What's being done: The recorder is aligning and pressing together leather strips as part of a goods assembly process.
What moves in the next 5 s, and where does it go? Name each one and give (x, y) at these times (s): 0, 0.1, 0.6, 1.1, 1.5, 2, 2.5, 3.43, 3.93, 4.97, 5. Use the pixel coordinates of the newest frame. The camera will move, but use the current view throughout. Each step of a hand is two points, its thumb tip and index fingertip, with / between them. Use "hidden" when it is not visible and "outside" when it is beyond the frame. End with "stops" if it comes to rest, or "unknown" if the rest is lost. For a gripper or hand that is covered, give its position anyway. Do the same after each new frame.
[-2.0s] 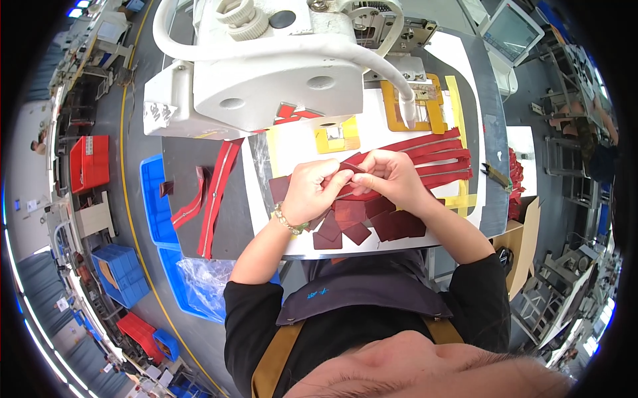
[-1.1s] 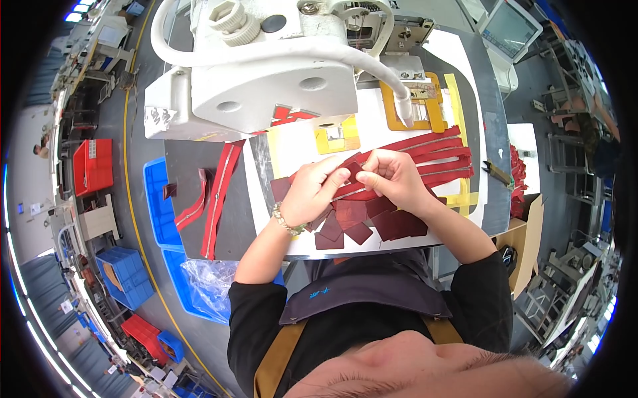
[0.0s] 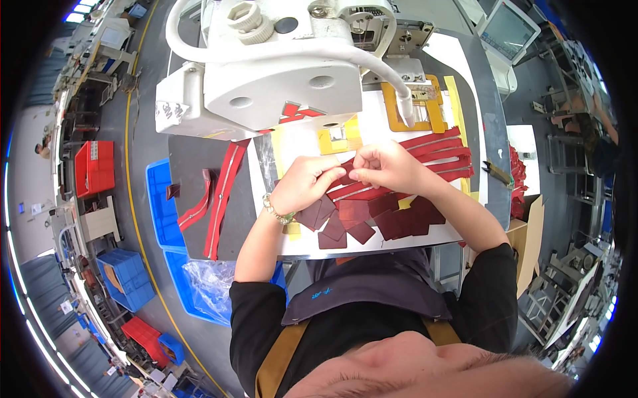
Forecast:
maroon leather tab: (348, 169) (342, 157) (339, 135) (339, 133) (340, 133) (340, 134) (338, 135) (336, 137) (338, 135) stops
red zipper strip: (413, 142) (413, 142) (413, 142) (413, 142) (413, 142) (413, 142) (413, 142) (413, 142) (413, 142) (377, 161) (374, 163)
left hand: (343, 174)/(335, 177) (333, 160)/(329, 163) (332, 155)/(332, 139) (333, 156)/(333, 136) (332, 154)/(332, 138) (330, 156)/(333, 140) (327, 158)/(326, 145) (317, 150)/(316, 141) (346, 191)/(344, 172) (349, 180)/(343, 173) (350, 178)/(344, 173)
right hand: (351, 176)/(361, 177) (347, 158)/(358, 162) (338, 127)/(348, 136) (342, 129)/(343, 128) (352, 130)/(347, 120) (372, 147)/(352, 139) (370, 147)/(354, 137) (356, 148)/(340, 143) (359, 147)/(341, 136) (391, 170)/(384, 156) (390, 171)/(384, 157)

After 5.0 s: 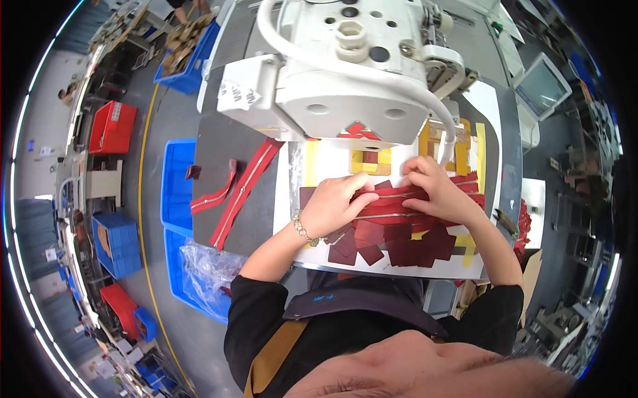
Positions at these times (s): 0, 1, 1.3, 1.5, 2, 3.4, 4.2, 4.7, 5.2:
red zipper strip: (401, 191) (422, 154) (426, 152) (427, 152) (469, 145) hidden (468, 142) hidden hidden
left hand: (370, 200)/(366, 195) (391, 215)/(391, 172) (388, 215)/(390, 172) (383, 213)/(389, 184) (380, 214)/(383, 184) (375, 231)/(378, 192) (381, 221)/(381, 190) (381, 221)/(377, 192) (366, 233)/(365, 205)
right hand: (408, 201)/(405, 186) (447, 149)/(457, 145) (445, 144)/(451, 133) (398, 137)/(398, 122) (417, 171)/(398, 158) (412, 186)/(404, 172) (417, 188)/(407, 172) (417, 181)/(399, 165) (416, 188)/(408, 175)

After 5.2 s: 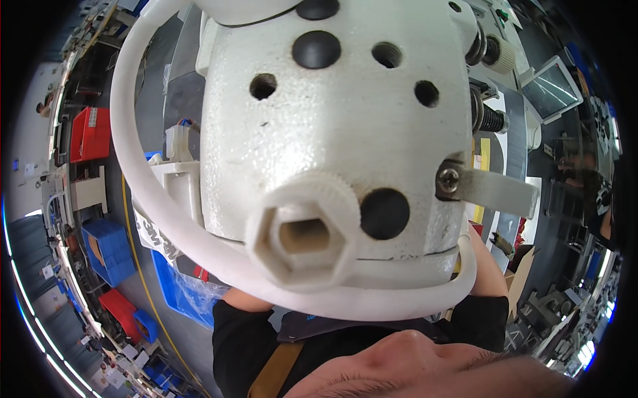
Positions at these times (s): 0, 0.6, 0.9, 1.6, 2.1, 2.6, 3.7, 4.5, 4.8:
red zipper strip: hidden (486, 195) (489, 196) (486, 199) (485, 199) hidden (434, 202) (455, 197) (455, 197)
left hand: (354, 260)/(353, 232) (345, 236)/(344, 209) (337, 210)/(337, 184) (335, 202)/(342, 186) (341, 199)/(344, 187) (348, 208)/(351, 193) (330, 199)/(343, 186) (331, 200)/(340, 182) (330, 198)/(342, 178)
right hand: (410, 213)/(401, 199) (392, 216)/(382, 199) (389, 212)/(383, 198) (391, 216)/(382, 201) (390, 211)/(382, 201) (374, 207)/(369, 195) (374, 208)/(367, 189) (368, 204)/(363, 181) (377, 211)/(372, 195)

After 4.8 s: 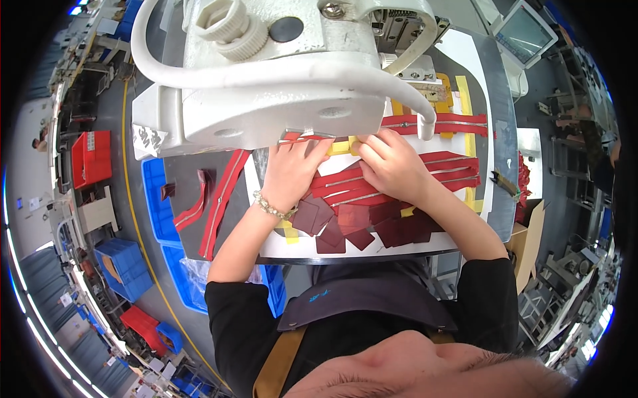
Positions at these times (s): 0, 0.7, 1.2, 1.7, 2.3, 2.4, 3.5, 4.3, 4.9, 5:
maroon leather tab: hidden hidden hidden (340, 138) (340, 138) (340, 138) (346, 140) (350, 150) (286, 173) (277, 170)
red zipper strip: (409, 124) (409, 124) (409, 124) (409, 124) (409, 124) (409, 124) (379, 135) (383, 154) (284, 216) (268, 224)
curled red zipper with leather tab: (197, 206) (167, 196) hidden hidden hidden hidden hidden hidden hidden hidden
left hand: (321, 160)/(329, 137) (310, 144)/(304, 125) (315, 136)/(312, 120) (324, 157)/(312, 127) (324, 163)/(306, 136) (326, 160)/(307, 131) (321, 160)/(308, 138) (340, 158)/(342, 134) (299, 177)/(318, 150) (287, 176)/(302, 154)
right hand: (368, 163)/(359, 146) (364, 151)/(354, 141) (366, 148)/(355, 138) (365, 155)/(361, 147) (356, 106)/(362, 85) (359, 95)/(366, 74) (367, 135)/(375, 143) (401, 164)/(401, 165) (283, 272)/(299, 264) (263, 278)/(279, 275)

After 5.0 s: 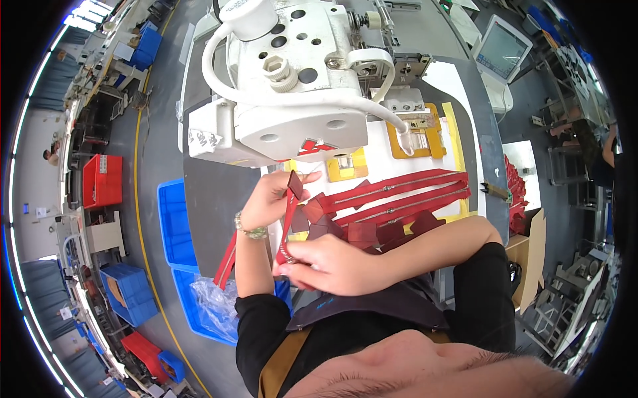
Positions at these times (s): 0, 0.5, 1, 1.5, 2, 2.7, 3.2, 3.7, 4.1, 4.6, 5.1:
maroon leather tab: (295, 184) (286, 211) (263, 195) (266, 195) stops
red zipper strip: (286, 229) (268, 250) (270, 246) (269, 221) stops
maroon leather tab: hidden hidden hidden hidden hidden (359, 197) (353, 188) (347, 188) stops
left hand: (301, 194)/(315, 173) (284, 202)/(286, 204) (259, 189)/(257, 195) (285, 198)/(277, 186) (360, 243)/(365, 220) (355, 206)/(351, 198) (353, 202)/(350, 196) (342, 193)/(335, 196) (341, 188)/(335, 190) stops
right hand: (282, 272)/(295, 273) (255, 284)/(264, 293) (307, 286)/(297, 271) (397, 244)/(393, 237) (407, 258)/(404, 253) (367, 196)/(365, 194) (359, 188)/(363, 192) (353, 196)/(354, 190) (351, 192)/(352, 186) stops

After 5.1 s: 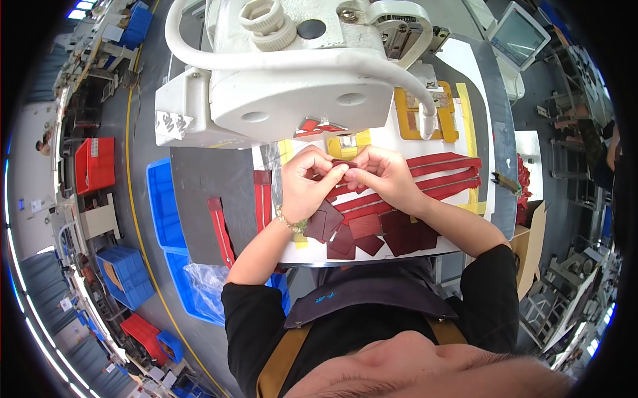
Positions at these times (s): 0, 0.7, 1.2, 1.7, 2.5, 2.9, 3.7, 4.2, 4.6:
maroon leather tab: (344, 166) (344, 167) (346, 166) (346, 150) (351, 143) stops
left hand: (342, 168)/(332, 172) (342, 169)/(333, 177) (343, 170)/(329, 180) (341, 164)/(333, 165) (342, 163)/(344, 141) (338, 162)/(342, 142) (336, 164)/(341, 144) (330, 162)/(336, 146) (336, 188)/(334, 174)
right hand: (351, 174)/(352, 172) (353, 172)/(355, 171) (353, 172)/(353, 172) (352, 159)/(361, 165) (351, 137)/(359, 147) (369, 145)/(364, 134) (380, 156)/(362, 144) (380, 155)/(360, 146) (401, 159)/(391, 146)

